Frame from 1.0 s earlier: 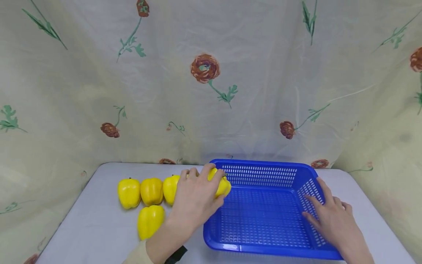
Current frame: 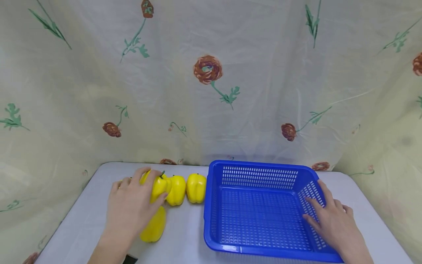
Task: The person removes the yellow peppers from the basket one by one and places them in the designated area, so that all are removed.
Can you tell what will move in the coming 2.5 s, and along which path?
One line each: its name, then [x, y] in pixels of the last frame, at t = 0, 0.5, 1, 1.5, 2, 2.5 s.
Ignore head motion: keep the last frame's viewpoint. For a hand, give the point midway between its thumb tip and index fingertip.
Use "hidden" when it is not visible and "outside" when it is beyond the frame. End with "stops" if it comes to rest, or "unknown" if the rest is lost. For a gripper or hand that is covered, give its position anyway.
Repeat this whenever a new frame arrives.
yellow bell pepper: [155, 186] [133, 198] [127, 210] [124, 219] [126, 223] [126, 223]
left hand: [171, 182] [152, 192] [143, 200] [140, 205] [141, 208] unknown

